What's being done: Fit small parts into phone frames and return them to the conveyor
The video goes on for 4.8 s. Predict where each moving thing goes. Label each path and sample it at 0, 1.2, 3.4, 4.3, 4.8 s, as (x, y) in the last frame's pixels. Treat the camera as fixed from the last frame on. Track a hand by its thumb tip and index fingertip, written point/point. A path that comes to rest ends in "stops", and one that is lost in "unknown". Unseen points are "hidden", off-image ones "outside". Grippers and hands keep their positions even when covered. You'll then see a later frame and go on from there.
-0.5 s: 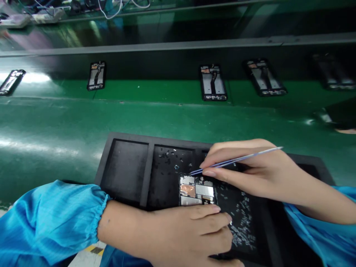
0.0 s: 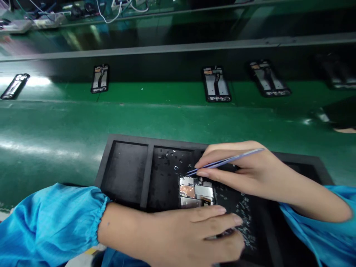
light blue tweezers: (225, 161) (304, 153) hidden hidden hidden
black phone frame with flex cable: (197, 203) (199, 227) (223, 254) (214, 250) (195, 216)
left hand: outside (186, 178)/(186, 176) (303, 173)/(281, 160) outside/(203, 231) (212, 245)/(199, 202)
right hand: (200, 173)/(197, 171) (266, 158)/(256, 163) (287, 152)/(255, 134) (237, 169)/(219, 163) (268, 155)/(243, 151)

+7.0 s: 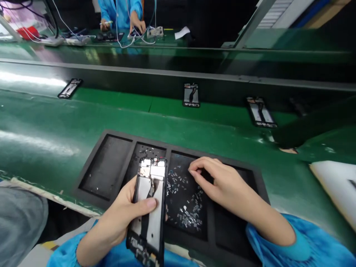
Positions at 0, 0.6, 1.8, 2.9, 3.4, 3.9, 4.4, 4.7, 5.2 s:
black phone frame with flex cable: (149, 209) (159, 206) (158, 207) (160, 210) (159, 210) (161, 214) (161, 213) (164, 216) (155, 218)
left hand: (160, 202)/(157, 186) (168, 196)/(166, 176) (163, 191)/(163, 175) (161, 198)/(164, 187) (160, 202)/(164, 189) (161, 203)/(164, 191) (160, 202)/(161, 175) (162, 210)/(158, 173) (160, 211)/(154, 173)
right hand: (193, 172)/(192, 176) (200, 170)/(193, 161) (183, 177)/(183, 181) (178, 162)/(173, 165) (167, 171)/(162, 171) (160, 167)/(162, 173) (160, 165)/(162, 168) (159, 152)/(160, 154) (153, 152)/(155, 155)

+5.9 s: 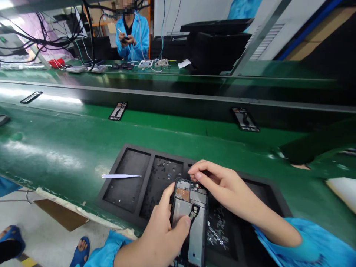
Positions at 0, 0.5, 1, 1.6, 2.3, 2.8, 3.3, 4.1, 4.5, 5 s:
black phone frame with flex cable: (190, 222) (191, 223) (191, 222) (194, 225) (191, 226) (190, 204) (197, 103) (199, 110) stops
black phone frame with flex cable: (118, 111) (118, 111) (118, 111) (118, 111) (118, 111) (118, 111) (118, 111) (165, 104) (178, 102) (186, 182)
left hand: (191, 216)/(178, 183) (187, 216)/(179, 182) (189, 216)/(179, 180) (193, 221)/(181, 182) (187, 214)/(176, 180) (199, 185)/(182, 162) (196, 98)/(189, 97) (158, 106)/(146, 100) (155, 107)/(144, 94) (183, 177)/(165, 143)
right hand: (194, 172)/(189, 175) (192, 176)/(188, 178) (186, 179)/(183, 181) (185, 183)/(187, 184) (185, 183)/(180, 168) (223, 147)/(208, 148) (228, 142)/(219, 141) (217, 182)/(214, 187) (216, 189)/(212, 192) (213, 194)/(214, 202)

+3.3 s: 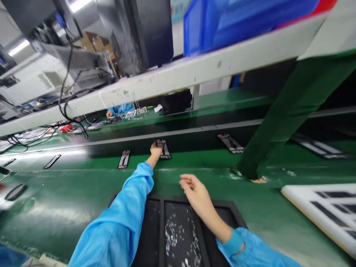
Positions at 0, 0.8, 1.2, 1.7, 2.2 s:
black phone frame with flex cable: (124, 159) (126, 161) (133, 155) (153, 221) (163, 256)
left hand: (164, 143)/(160, 143) (141, 152)/(132, 149) (138, 155)/(128, 147) (156, 218)/(139, 190) (155, 247)/(150, 220)
right hand: (180, 181)/(179, 179) (186, 217)/(184, 223) (188, 225)/(187, 229) (187, 230)/(192, 239) (185, 229)/(186, 234)

